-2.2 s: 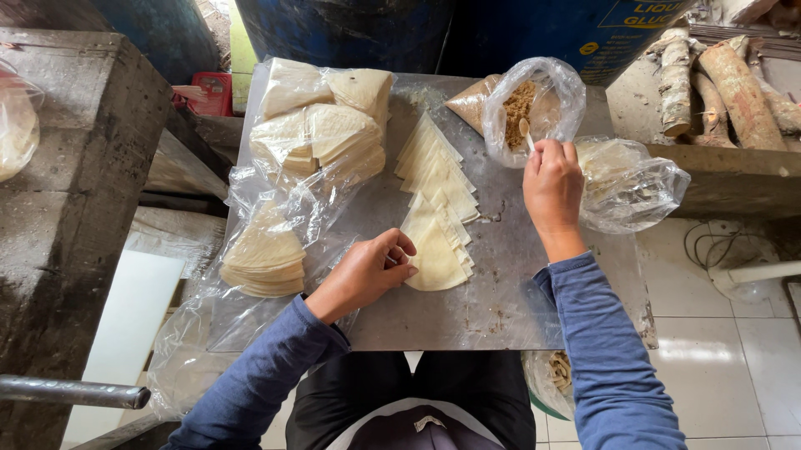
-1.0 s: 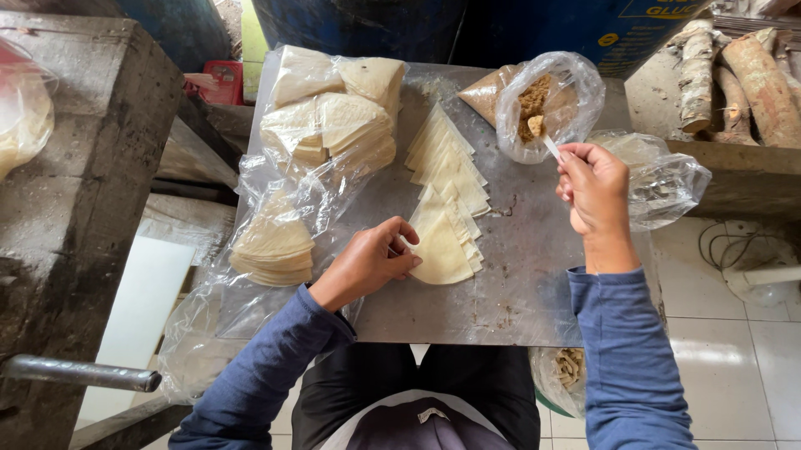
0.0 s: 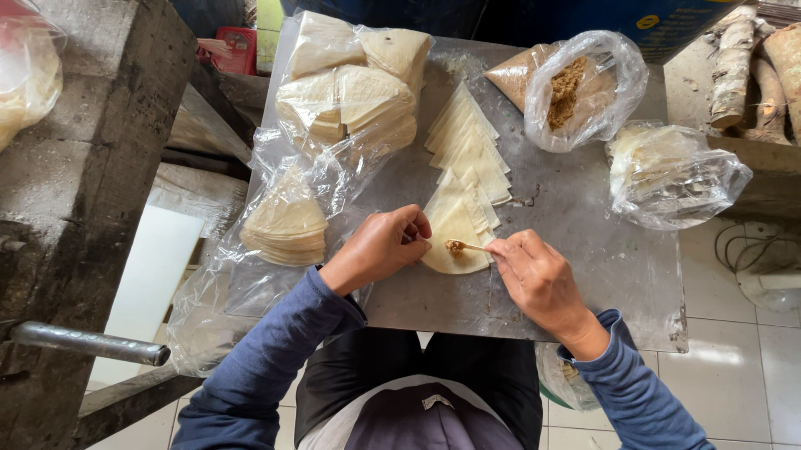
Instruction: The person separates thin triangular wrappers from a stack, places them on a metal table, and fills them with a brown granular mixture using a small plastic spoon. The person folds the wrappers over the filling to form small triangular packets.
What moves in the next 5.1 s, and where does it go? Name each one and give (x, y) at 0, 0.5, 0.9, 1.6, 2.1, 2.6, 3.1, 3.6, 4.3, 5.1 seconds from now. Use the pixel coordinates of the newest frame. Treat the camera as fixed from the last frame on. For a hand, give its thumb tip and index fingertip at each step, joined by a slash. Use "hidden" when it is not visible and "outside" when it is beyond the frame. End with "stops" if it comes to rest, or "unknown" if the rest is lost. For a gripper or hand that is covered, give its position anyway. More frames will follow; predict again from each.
small white plastic spoon: (473, 247) (474, 253) (467, 252) (527, 207) (563, 125) stops
left hand: (428, 244)/(422, 235) (426, 244)/(422, 233) (427, 243)/(423, 229) (424, 235)/(423, 226) (430, 244)/(429, 233) (432, 254)/(430, 239) (436, 255)/(434, 241) (436, 260)/(442, 249) (440, 265)/(447, 254) (446, 270)/(449, 251)
right hand: (497, 257)/(490, 244) (511, 264)/(496, 250) (504, 272)/(488, 254) (560, 226)/(556, 212) (514, 232)/(507, 214) (481, 271)/(478, 258) (479, 268)/(477, 256) (468, 264)/(462, 250) (460, 275)/(459, 255) (463, 269)/(457, 252)

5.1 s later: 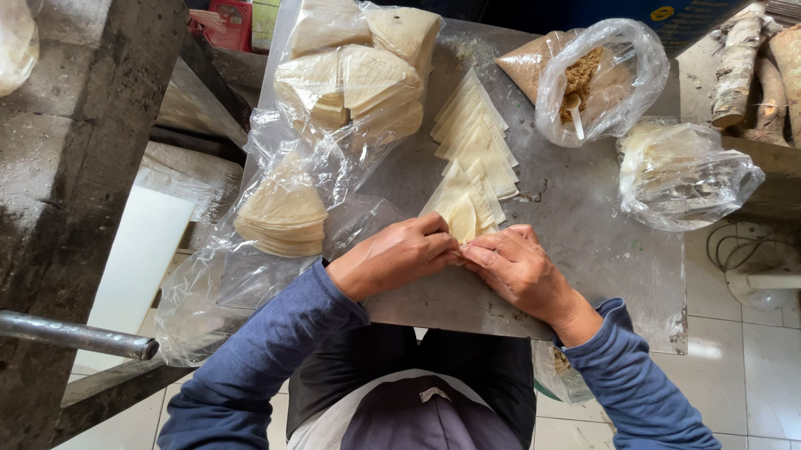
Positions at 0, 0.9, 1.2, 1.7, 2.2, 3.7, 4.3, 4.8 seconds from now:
thin pale pastry wrapper: (462, 233) (461, 231) (464, 227) (461, 227) (461, 219) (463, 193) (469, 170) (580, 179)
left hand: (452, 268)/(455, 249) (454, 233)/(452, 220) (451, 245)/(453, 232) (448, 233)/(450, 225) (448, 235)/(449, 225) (448, 214)/(453, 173) (446, 217)/(453, 170) (446, 219)/(450, 182)
right hand: (468, 268)/(464, 250) (474, 243)/(467, 235) (469, 244)/(464, 233) (469, 244)/(468, 234) (468, 240)/(465, 226) (452, 218)/(476, 162) (480, 189)/(478, 167) (587, 207)/(593, 191)

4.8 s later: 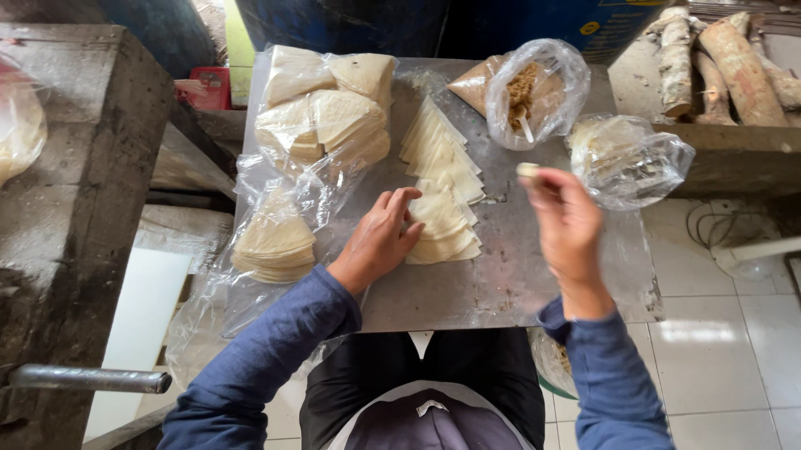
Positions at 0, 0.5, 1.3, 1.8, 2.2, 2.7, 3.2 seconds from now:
thin pale pastry wrapper: (528, 172) (639, 339) hidden hidden hidden hidden hidden
thin pale pastry wrapper: (437, 219) (437, 219) (439, 223) (447, 164) (454, 131) (437, 191) (438, 223)
left hand: (420, 227)/(418, 193) (425, 240)/(426, 228) (421, 228)/(419, 221) (417, 223)/(417, 213) (418, 224)/(414, 213) (412, 203)/(414, 196) (422, 231)/(414, 218)
right hand: (539, 195)/(541, 181) (644, 332)/(658, 338) (475, 247)/(478, 214) (459, 142)/(455, 136) (468, 111)/(465, 105) (454, 192)/(448, 185) (456, 230)/(448, 218)

